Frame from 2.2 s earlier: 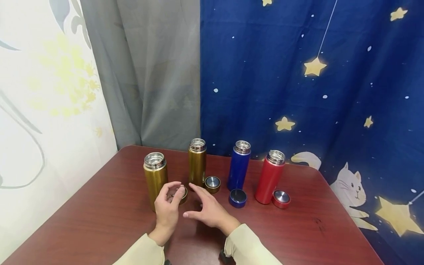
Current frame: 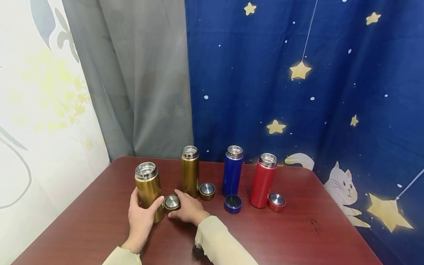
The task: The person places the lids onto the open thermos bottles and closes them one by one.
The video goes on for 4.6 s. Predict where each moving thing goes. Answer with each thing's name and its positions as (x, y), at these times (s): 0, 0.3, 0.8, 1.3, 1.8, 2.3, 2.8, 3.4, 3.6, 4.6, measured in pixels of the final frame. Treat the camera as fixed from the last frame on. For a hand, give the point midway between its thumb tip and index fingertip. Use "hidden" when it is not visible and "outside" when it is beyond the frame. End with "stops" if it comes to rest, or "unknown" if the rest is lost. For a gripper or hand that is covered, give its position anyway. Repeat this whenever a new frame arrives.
gold thermos bottle: (150, 193) (150, 192) (150, 192) (150, 192) (150, 192) (150, 192) (151, 192) (154, 192) (156, 193) (161, 195)
gold thermos lid with silver top: (172, 203) (172, 203) (176, 205) (178, 202) (175, 187) (170, 179) (157, 170) (158, 166) stops
left hand: (146, 191) (145, 184) (144, 179) (144, 179) (145, 179) (145, 182) (147, 181) (152, 182) (153, 182) (159, 184)
right hand: (167, 202) (168, 204) (169, 206) (172, 202) (171, 188) (167, 180) (156, 170) (157, 167) stops

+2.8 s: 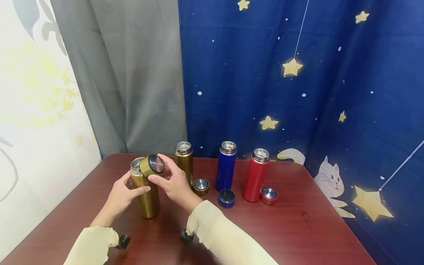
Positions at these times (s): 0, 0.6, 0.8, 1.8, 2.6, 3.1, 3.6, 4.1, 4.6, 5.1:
gold thermos bottle: (145, 188) (148, 189) (150, 189) (155, 191) stops
left hand: (141, 178) (146, 178) (147, 179) (153, 181) stops

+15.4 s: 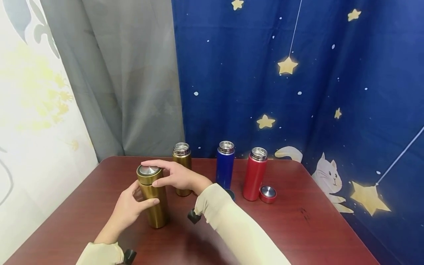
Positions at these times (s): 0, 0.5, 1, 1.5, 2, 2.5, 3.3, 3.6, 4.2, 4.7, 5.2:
right hand: (144, 175) (143, 176) (140, 177) (139, 177) (142, 173) (143, 176) (141, 176) (140, 176) (141, 175) (139, 177) (136, 179)

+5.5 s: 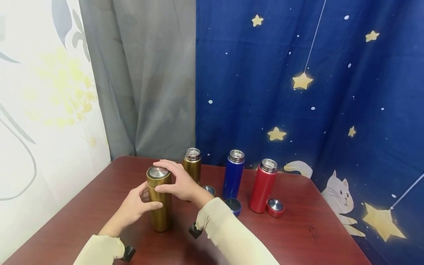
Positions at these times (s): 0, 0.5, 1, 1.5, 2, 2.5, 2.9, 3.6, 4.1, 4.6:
left hand: (156, 192) (156, 192) (155, 192) (154, 193) (155, 193) (156, 192) (154, 191) (153, 188) (143, 188) (137, 192)
right hand: (151, 176) (152, 178) (148, 179) (148, 178) (148, 179) (146, 178) (144, 176) (147, 171) (163, 171) (175, 182)

